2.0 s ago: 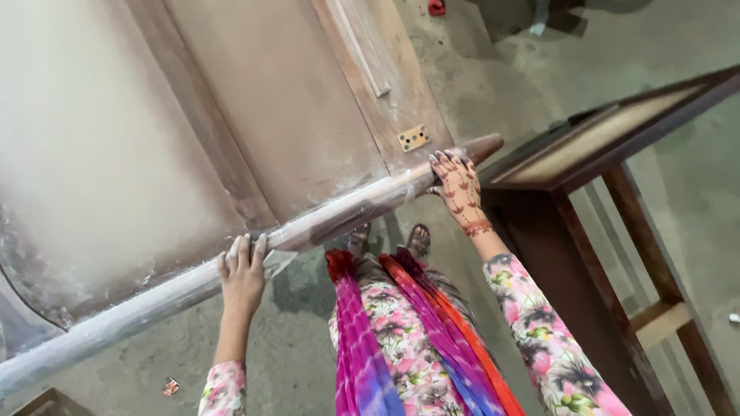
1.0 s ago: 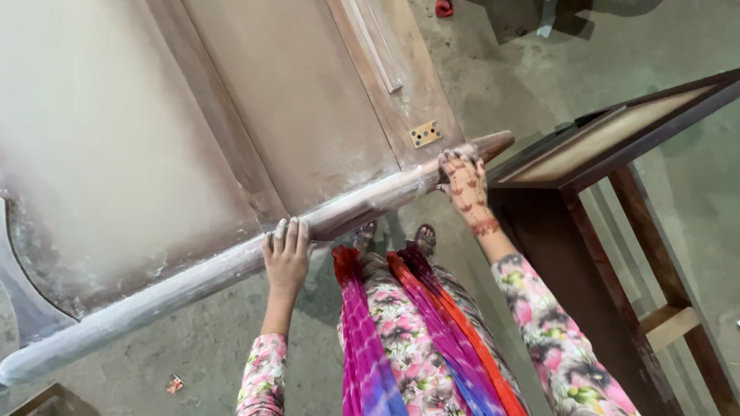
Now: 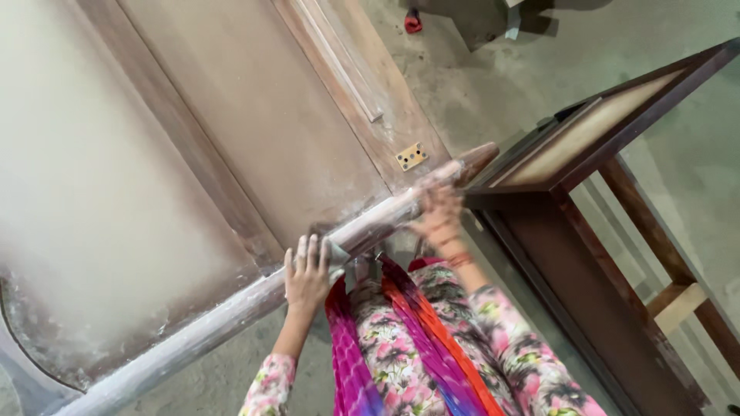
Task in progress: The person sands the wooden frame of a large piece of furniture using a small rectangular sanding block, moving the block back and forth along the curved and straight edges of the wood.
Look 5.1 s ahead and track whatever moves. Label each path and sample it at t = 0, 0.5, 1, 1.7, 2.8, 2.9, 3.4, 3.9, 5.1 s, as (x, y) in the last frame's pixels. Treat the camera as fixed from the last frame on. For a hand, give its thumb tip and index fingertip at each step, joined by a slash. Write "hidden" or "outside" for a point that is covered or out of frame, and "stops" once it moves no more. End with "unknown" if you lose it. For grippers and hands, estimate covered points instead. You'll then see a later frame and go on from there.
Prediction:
pale rectangular sanding block: (319, 261) (380, 209) (266, 283) (258, 304) (308, 253) (367, 219) (233, 319) (407, 204) (340, 234)
left hand: (343, 265)/(323, 234) (384, 213)/(384, 199) (281, 287)/(283, 263) (260, 304)/(265, 281) (313, 260)/(318, 238) (364, 230)/(371, 204) (233, 325)/(227, 296) (402, 209)/(412, 185) (334, 241)/(332, 219)
right hand: (400, 229)/(423, 182) (449, 185)/(430, 162) (440, 184)/(433, 152) (448, 179)/(436, 153) (447, 184)/(436, 154) (444, 187)/(436, 154) (441, 193)/(434, 155) (452, 188)/(436, 159) (454, 193)/(437, 154)

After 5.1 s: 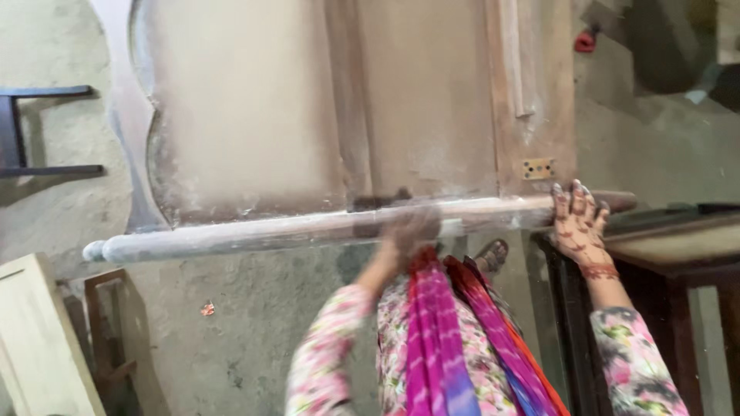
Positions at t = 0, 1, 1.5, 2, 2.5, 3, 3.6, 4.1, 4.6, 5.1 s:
pale rectangular sanding block: (428, 225) (404, 233) (513, 213) (520, 225) (528, 208) (520, 210) (561, 205) (563, 212) (557, 219) (548, 214)
left hand: (419, 229)/(426, 207) (403, 248)/(415, 218) (522, 237)/(525, 192) (526, 232)/(541, 208) (539, 213)/(540, 208) (535, 215)/(538, 205) (574, 214)/(582, 195) (568, 224)/(590, 196) (566, 237)/(580, 209) (567, 226)/(575, 202)
right hand: (556, 234)/(558, 189) (546, 238)/(544, 194) (544, 227)/(542, 195) (582, 230)/(600, 187) (581, 228)/(599, 185) (593, 233)/(599, 184) (598, 227)/(599, 185) (601, 229)/(606, 185) (606, 233)/(604, 187) (604, 227)/(604, 186)

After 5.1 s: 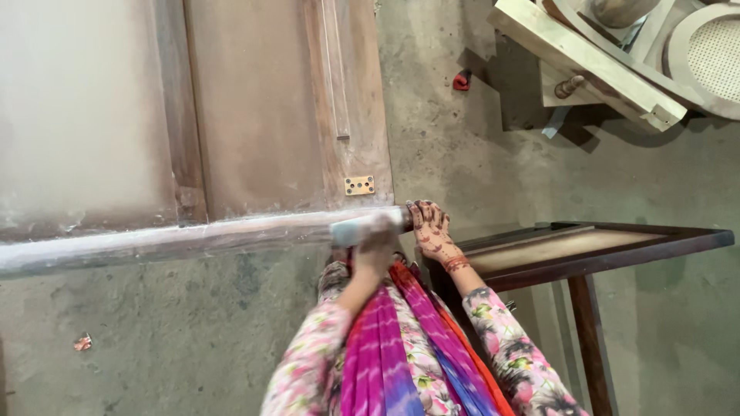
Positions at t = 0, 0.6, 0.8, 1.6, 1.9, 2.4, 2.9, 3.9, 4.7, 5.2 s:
pale rectangular sanding block: (367, 226) (377, 224) (307, 233) (338, 225) (323, 221) (306, 226) (312, 225) (313, 224) (331, 217) (319, 213)
left hand: (384, 238)/(387, 217) (390, 250)/(391, 218) (326, 254)/(323, 221) (353, 235)/(355, 228) (342, 220)/(346, 211) (326, 222)/(328, 218) (334, 222)/(337, 218) (334, 222)/(336, 215) (351, 217)/(353, 205) (338, 209)/(344, 204)
right hand: (419, 241)/(414, 204) (417, 243)/(412, 206) (417, 243)/(412, 206) (410, 247)/(409, 208) (407, 244)/(406, 209) (405, 246)/(403, 212) (408, 244)/(404, 211) (404, 242)/(403, 208) stops

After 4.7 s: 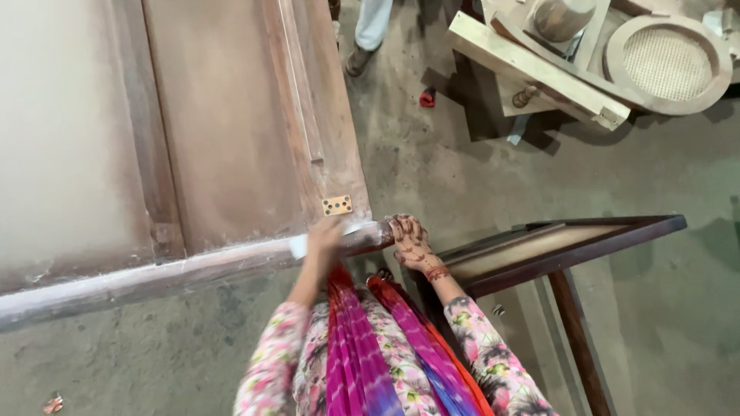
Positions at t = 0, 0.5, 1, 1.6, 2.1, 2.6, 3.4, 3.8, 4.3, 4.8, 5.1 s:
pale rectangular sanding block: (324, 237) (312, 234) (310, 244) (269, 263) (304, 268) (329, 267) (311, 260) (271, 268) (272, 263) (280, 270) (264, 274)
left hand: (344, 234)/(344, 221) (330, 228)/(335, 223) (335, 259)/(332, 231) (286, 268)/(286, 244) (318, 266)/(321, 239) (335, 265)/(331, 244) (320, 257)/(292, 246) (276, 271)/(262, 247) (278, 265)/(265, 238) (291, 274)/(282, 249) (276, 268)/(260, 254)

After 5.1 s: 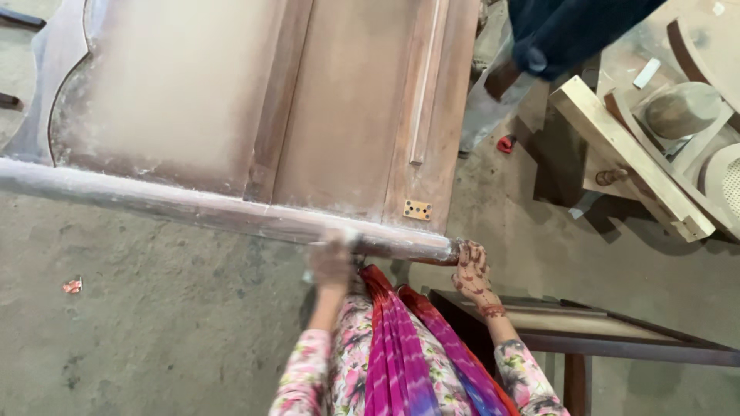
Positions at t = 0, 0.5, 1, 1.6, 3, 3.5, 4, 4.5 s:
pale rectangular sanding block: (332, 252) (330, 248) (262, 231) (297, 240) (364, 232) (432, 240) (419, 243) (413, 247)
left hand: (341, 251)/(337, 232) (334, 247)/(336, 225) (272, 233)/(269, 215) (302, 246)/(297, 223) (372, 240)/(383, 230) (440, 242)/(442, 241) (427, 242)/(430, 239) (425, 246)/(429, 244)

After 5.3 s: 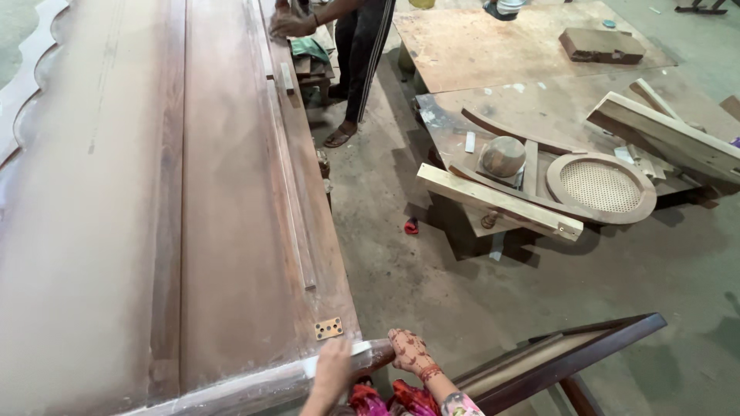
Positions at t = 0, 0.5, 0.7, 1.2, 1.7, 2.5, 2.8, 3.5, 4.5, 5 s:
pale rectangular sanding block: (336, 357) (337, 357) (302, 369) (313, 368) (340, 362) (318, 367) (317, 372) (328, 358) (384, 382) outside
left hand: (347, 356)/(349, 349) (345, 356)/(347, 348) (313, 364)/(315, 356) (326, 363)/(328, 354) (349, 356)/(353, 345) (326, 362)/(331, 353) (324, 359)/(328, 350) (342, 349)/(345, 347) (401, 380)/(393, 368) outside
right hand: (394, 356)/(391, 337) (396, 363)/(392, 341) (396, 363)/(392, 342) (398, 364)/(393, 343) (399, 362)/(394, 342) (393, 358)/(386, 341) (394, 357)/(387, 340) (417, 353)/(407, 334) (417, 357)/(393, 330) (421, 357)/(399, 339)

